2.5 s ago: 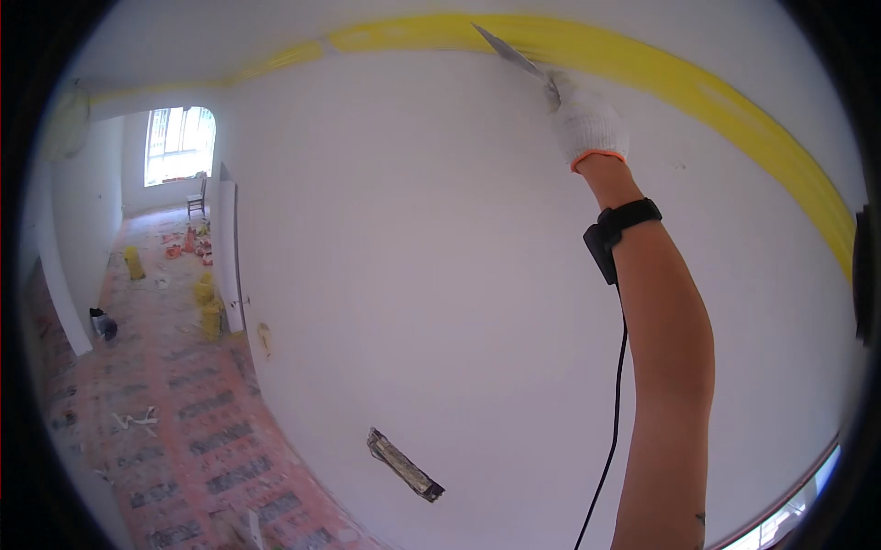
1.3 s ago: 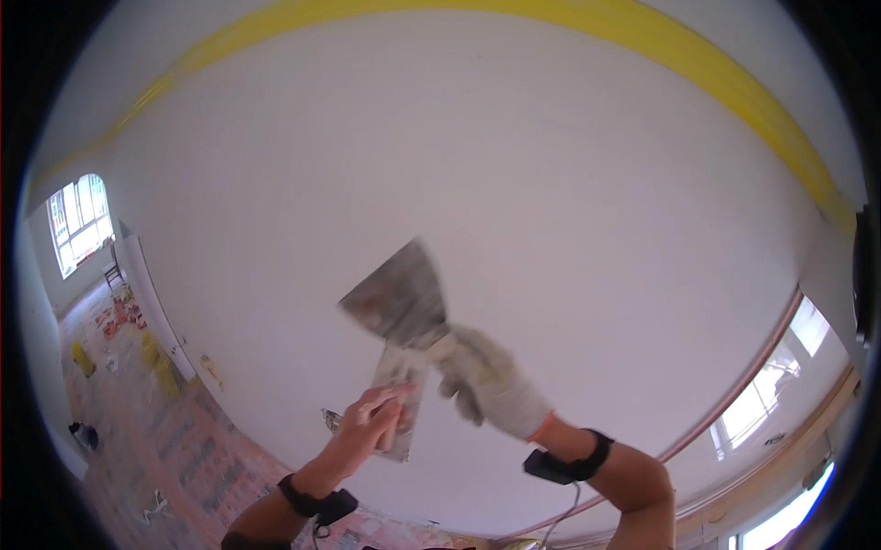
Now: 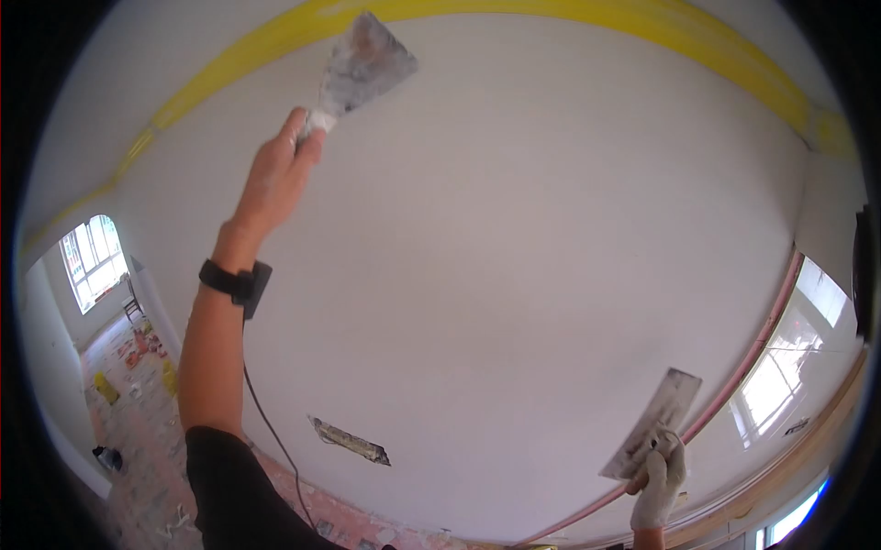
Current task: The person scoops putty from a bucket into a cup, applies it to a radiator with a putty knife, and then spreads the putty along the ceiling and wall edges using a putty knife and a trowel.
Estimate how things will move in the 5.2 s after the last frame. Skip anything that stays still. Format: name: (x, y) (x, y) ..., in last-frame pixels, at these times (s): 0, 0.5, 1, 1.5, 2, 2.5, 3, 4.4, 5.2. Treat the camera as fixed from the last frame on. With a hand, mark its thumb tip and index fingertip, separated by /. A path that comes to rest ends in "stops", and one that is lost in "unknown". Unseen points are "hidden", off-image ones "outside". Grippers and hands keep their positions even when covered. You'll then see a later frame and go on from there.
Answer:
wide metal putty knife: (358, 76) (360, 29) (431, 18) (650, 47) (777, 120) (804, 147) (809, 150) (809, 180) (784, 268)
rectangular plastering trowel: (654, 425) (649, 488) (644, 492) (667, 513) outside outside outside outside outside
left hand: (319, 133)/(313, 136) (324, 61)/(314, 41) (387, 55)/(380, 38) (603, 58)/(596, 37) (747, 125)/(741, 104) (779, 151)/(775, 130) (789, 149)/(788, 131) (788, 185)/(787, 168) (759, 274)/(759, 262)
right hand: (657, 455)/(655, 436) (650, 500)/(655, 491) (642, 502)/(646, 494) (664, 526)/(669, 517) outside outside outside outside outside

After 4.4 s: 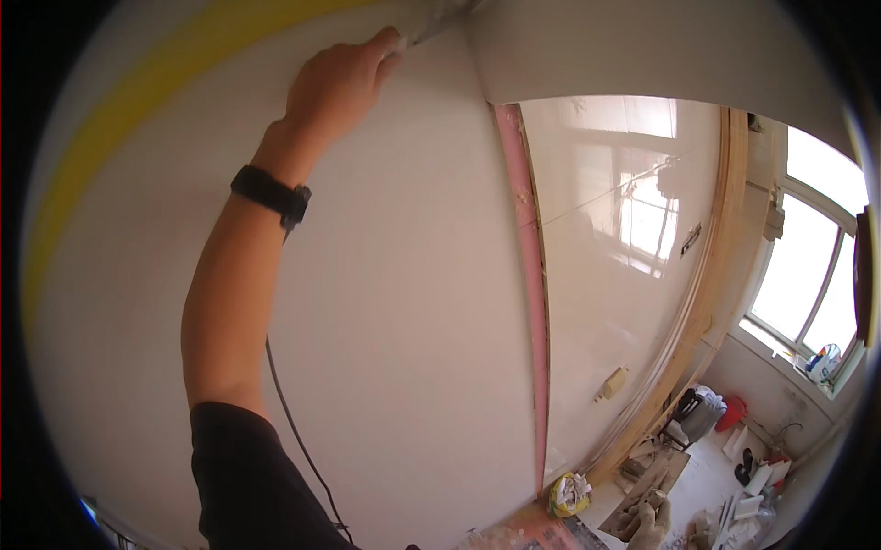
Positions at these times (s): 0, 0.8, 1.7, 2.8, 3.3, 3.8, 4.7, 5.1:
wide metal putty knife: (432, 23) (447, 159) (556, 209) hidden (709, 171) hidden hidden hidden
rectangular plastering trowel: (646, 495) (641, 525) outside hidden hidden hidden hidden hidden
left hand: (392, 60)/(387, 42) (409, 196)/(400, 183) (472, 274)/(477, 284) unknown
right hand: (647, 505)/(650, 493) (640, 537)/(644, 527) outside unknown

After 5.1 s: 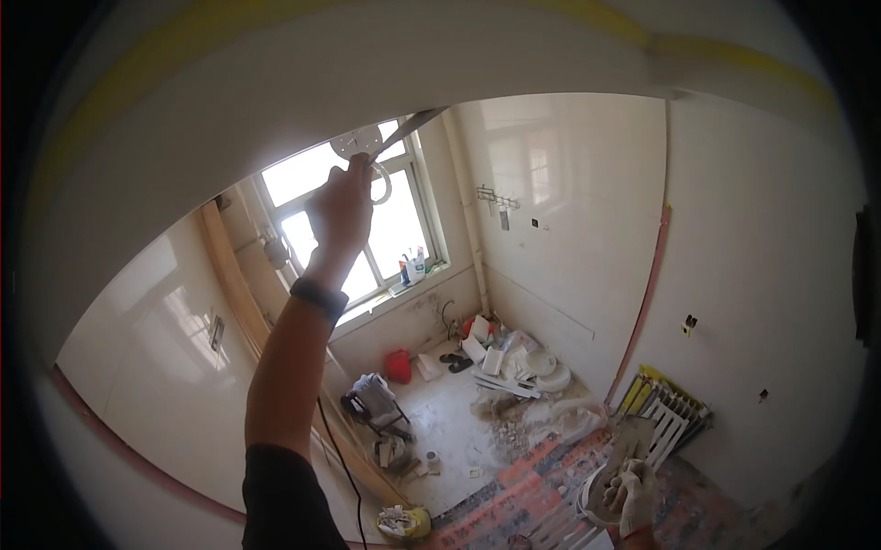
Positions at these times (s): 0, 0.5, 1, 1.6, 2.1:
wide metal putty knife: (403, 131) (501, 91) (291, 16) outside (531, 2)
rectangular plastering trowel: (622, 465) (664, 450) (621, 413) (636, 421) (675, 437)
left hand: (368, 168)/(362, 163) (480, 127)/(472, 135) (245, 78)/(238, 89) (398, 17)/(382, 7) (500, 21)/(486, 13)
right hand: (628, 474)/(629, 466) (664, 461)/(663, 461) (625, 421)/(624, 417) (639, 434)/(639, 429) (672, 454)/(673, 450)

